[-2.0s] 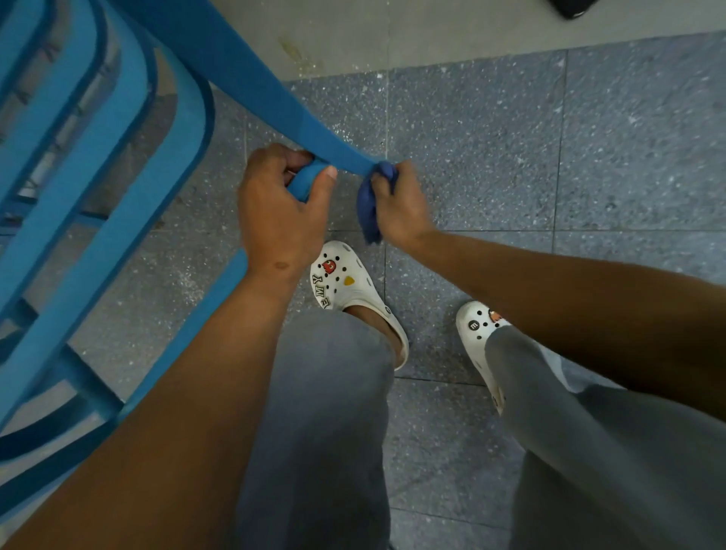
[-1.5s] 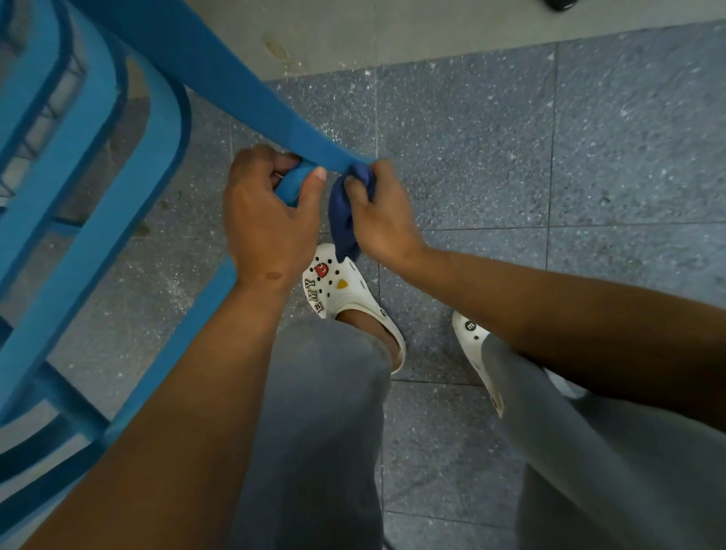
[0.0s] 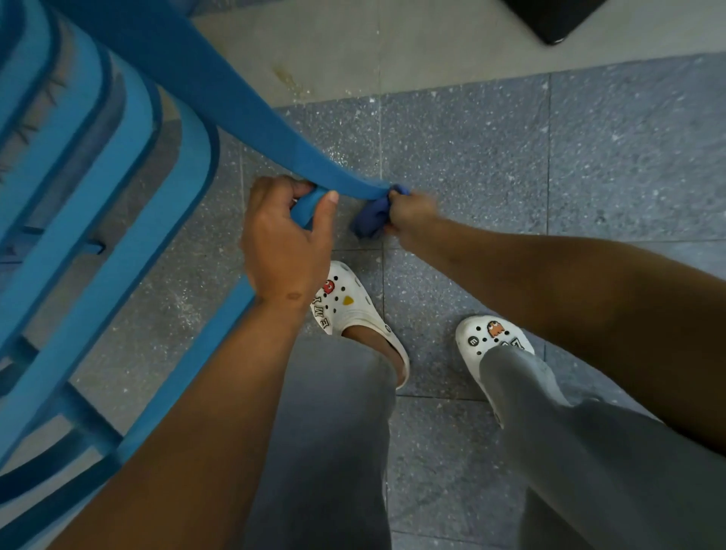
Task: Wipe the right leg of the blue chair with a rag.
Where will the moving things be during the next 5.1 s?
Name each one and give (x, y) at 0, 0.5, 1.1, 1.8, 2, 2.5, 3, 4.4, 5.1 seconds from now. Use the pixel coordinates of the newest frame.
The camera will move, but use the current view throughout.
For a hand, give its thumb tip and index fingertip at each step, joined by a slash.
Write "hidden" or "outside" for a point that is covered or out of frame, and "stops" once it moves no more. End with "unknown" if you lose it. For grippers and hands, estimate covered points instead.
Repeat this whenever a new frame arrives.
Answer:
blue slatted chair: (96, 187) (5, 161) hidden hidden hidden hidden hidden hidden hidden
dark blue rag: (373, 213) (336, 224) hidden hidden hidden hidden hidden hidden hidden
left hand: (329, 191)/(312, 192) (284, 224)/(278, 167) unknown
right hand: (392, 192)/(388, 197) (341, 194)/(354, 197) unknown

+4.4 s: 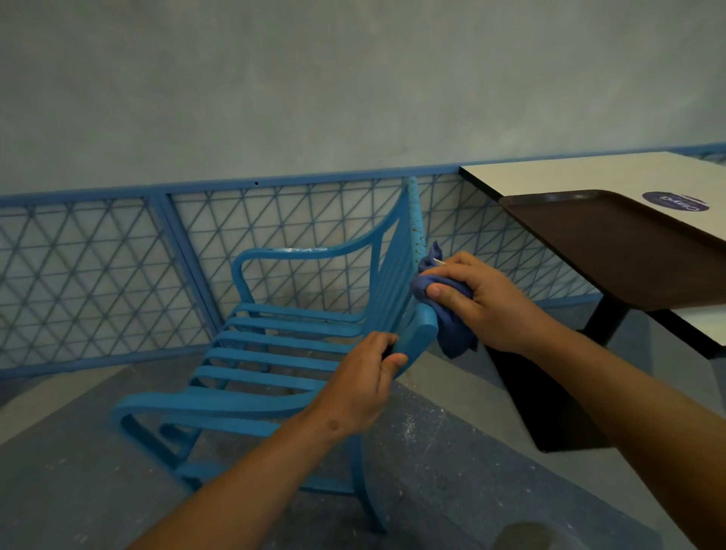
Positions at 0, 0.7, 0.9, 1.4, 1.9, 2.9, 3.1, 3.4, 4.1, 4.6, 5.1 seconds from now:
blue slatted chair: (346, 346) (341, 340) (340, 341) (339, 341) (336, 345) (345, 340) (340, 338) (336, 333) (337, 325) stops
dark blue rag: (447, 312) (444, 318) (449, 324) (449, 320) (446, 334) (434, 247) (432, 236) (442, 253) (440, 247) (431, 216) (422, 214)
left hand: (404, 350)/(402, 352) (407, 348)/(404, 341) (408, 347)/(405, 341) (409, 346)/(402, 347) (407, 348)/(400, 350) (409, 347)/(405, 349) (424, 319)/(418, 296) (443, 287)/(426, 265) (429, 266)/(438, 257) (431, 260)/(435, 249) (430, 259)/(426, 247)
right hand: (427, 288)/(415, 280) (420, 286)/(411, 285) (416, 284)/(409, 285) (410, 281)/(409, 289) (414, 289)/(412, 295) (408, 241)/(409, 247) (409, 228)/(409, 235) (422, 244)/(416, 248) (423, 238)/(428, 255) (417, 209)/(422, 220) (403, 217)/(405, 218)

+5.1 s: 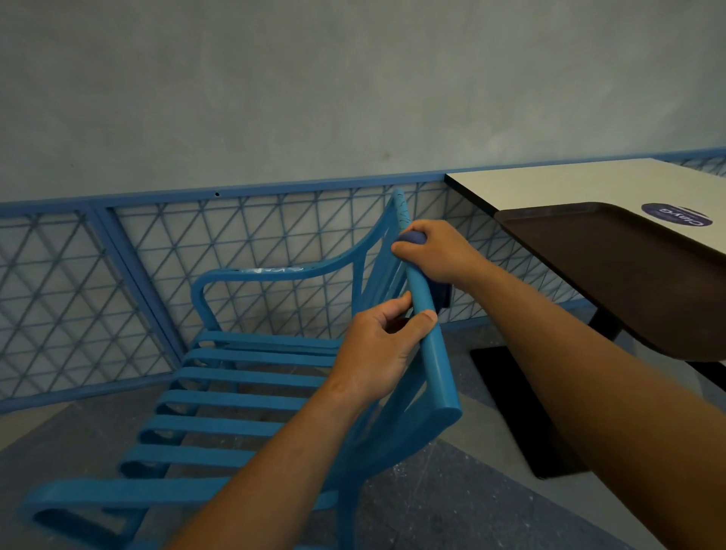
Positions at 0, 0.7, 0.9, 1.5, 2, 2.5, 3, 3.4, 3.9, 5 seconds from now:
blue slatted chair: (312, 380) (313, 385) (308, 389) (350, 384) (350, 384) (371, 367) (371, 365) (373, 371) (377, 365) (393, 381)
dark blue rag: (414, 240) (418, 242) (420, 258) (389, 277) (418, 251) (411, 224) (412, 240) (412, 247) (411, 231) (464, 266)
left hand: (431, 308)/(424, 288) (430, 308)/(429, 292) (422, 309)/(420, 293) (378, 243)/(392, 230) (435, 252)/(437, 269) (411, 224)/(420, 226) (411, 242)/(405, 256) (413, 248)/(411, 259) (417, 231)/(413, 238) (455, 230)/(477, 228)
right hand: (391, 244)/(393, 245) (396, 240)/(400, 245) (407, 251)/(401, 264) (399, 249)/(396, 270) (436, 258)/(413, 263) (405, 268)/(406, 257) (414, 292)/(407, 282) (416, 291)/(411, 292) (408, 315)/(417, 269) (462, 249)/(464, 219)

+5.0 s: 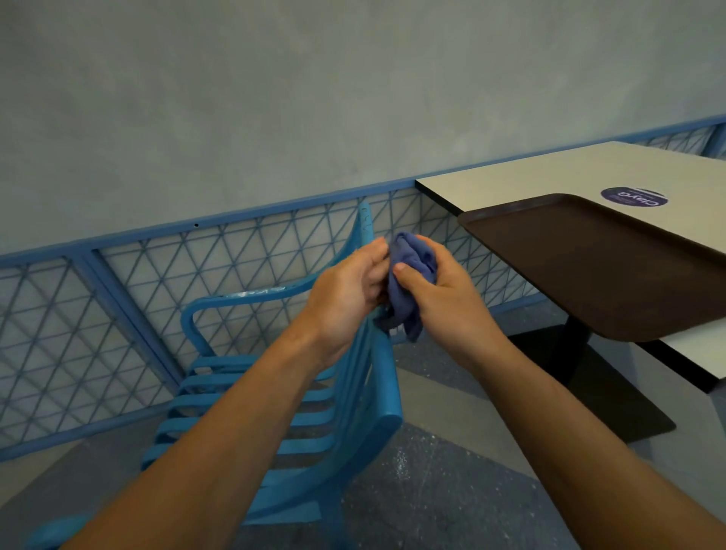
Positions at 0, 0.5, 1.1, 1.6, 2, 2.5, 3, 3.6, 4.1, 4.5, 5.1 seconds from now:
blue slatted chair: (344, 394) (333, 404) (297, 403) (296, 376) (288, 376) (290, 383) (294, 381) (304, 374) (303, 354) (304, 354) (309, 386)
dark blue rag: (406, 278) (431, 309) (374, 294) (372, 234) (368, 257) (363, 255) (349, 240) (372, 265) (372, 219) (369, 231) (367, 256)
left hand: (386, 248)/(410, 243) (391, 326)/(371, 315) (360, 320)/(357, 305) (363, 301)/(349, 269) (362, 299)/(358, 281) (360, 300)/(352, 276) (363, 302)/(354, 280) (364, 289)/(352, 265) (366, 275)/(351, 250) (367, 275)/(351, 252) (361, 275)/(359, 270)
right hand: (401, 263)/(403, 234) (432, 294)/(426, 266) (356, 277)/(352, 266) (357, 226)/(355, 228) (353, 249)/(345, 247) (348, 252)/(341, 255) (341, 252)/(347, 255) (357, 255)/(347, 251) (359, 208)/(357, 213) (353, 223)/(351, 232) (355, 237)/(349, 240)

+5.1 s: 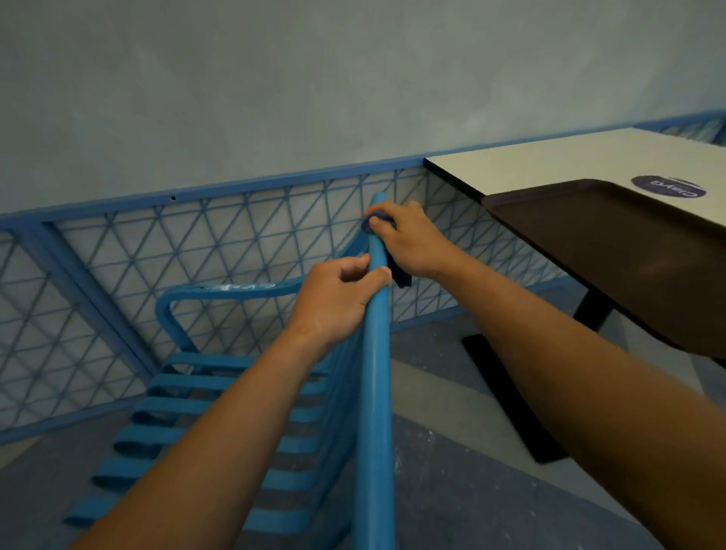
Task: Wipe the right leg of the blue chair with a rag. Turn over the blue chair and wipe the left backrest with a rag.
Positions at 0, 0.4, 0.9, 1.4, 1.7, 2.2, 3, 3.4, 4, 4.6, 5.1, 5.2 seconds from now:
blue slatted chair: (329, 414) (336, 465) outside outside outside outside outside outside (287, 522) (310, 493) (272, 453) (271, 443)
dark blue rag: (386, 244) (381, 291) (398, 486) (410, 546) (403, 546) (388, 355) (420, 375) (427, 397) (397, 347) (415, 324) (366, 327) (362, 316)
left hand: (389, 268)/(383, 262) (367, 357)/(371, 331) outside/(359, 511) outside outside/(319, 540) outside/(363, 504) outside/(352, 477) outside/(324, 495) (210, 511)/(232, 442) (256, 430)/(270, 407) (186, 374)/(196, 356) (194, 363)/(201, 348)
right hand: (374, 221)/(365, 223) (382, 272)/(363, 256) (396, 525)/(370, 435) outside/(365, 489) outside/(357, 493) (357, 366)/(343, 351) (380, 360)/(413, 360) (380, 408)/(394, 359) (366, 353)/(371, 315) (386, 337)/(404, 290) (332, 334)/(380, 301) (334, 327)/(380, 295)

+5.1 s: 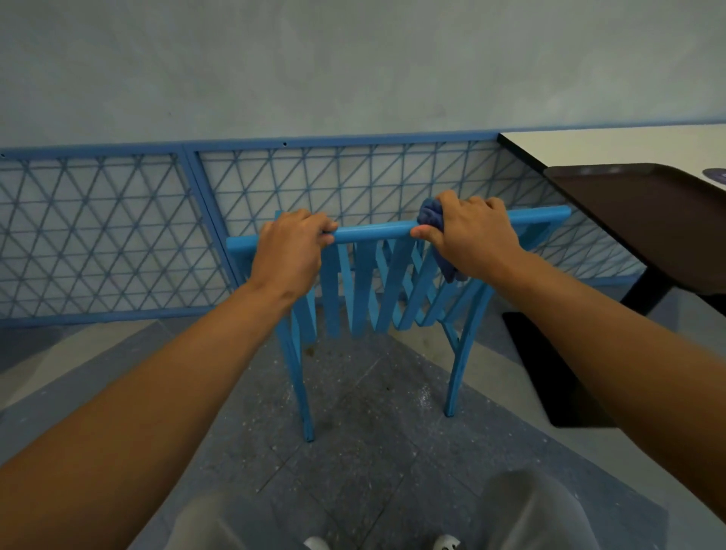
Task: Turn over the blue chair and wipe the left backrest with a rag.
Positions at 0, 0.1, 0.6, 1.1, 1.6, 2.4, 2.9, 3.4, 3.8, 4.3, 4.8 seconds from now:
blue slatted chair: (365, 293) (364, 289) (364, 282) (344, 298) (350, 268) (350, 268) (305, 295) (304, 295) (304, 293) (307, 295) (319, 296)
dark blue rag: (436, 227) (434, 221) (435, 217) (299, 217) (289, 286) (250, 280) (268, 283) (266, 285) (258, 264) (261, 265) (258, 292)
left hand: (326, 231)/(330, 225) (330, 227)/(332, 222) (346, 250)/(342, 228) (280, 297)/(278, 279) (259, 284)/(269, 275) (248, 268)/(235, 251) (264, 268)/(256, 271) (263, 263)/(253, 269) (247, 238)/(236, 247) (249, 237)/(238, 245) (249, 280)/(242, 259)
right hand: (414, 225)/(447, 214) (415, 222)/(448, 211) (426, 212)/(445, 213) (296, 223)/(312, 221) (282, 265)/(287, 250) (279, 229)/(284, 219) (275, 220)/(280, 210) (274, 220)/(280, 207) (274, 220)/(280, 208) (272, 223)/(285, 208) (287, 227)/(304, 213)

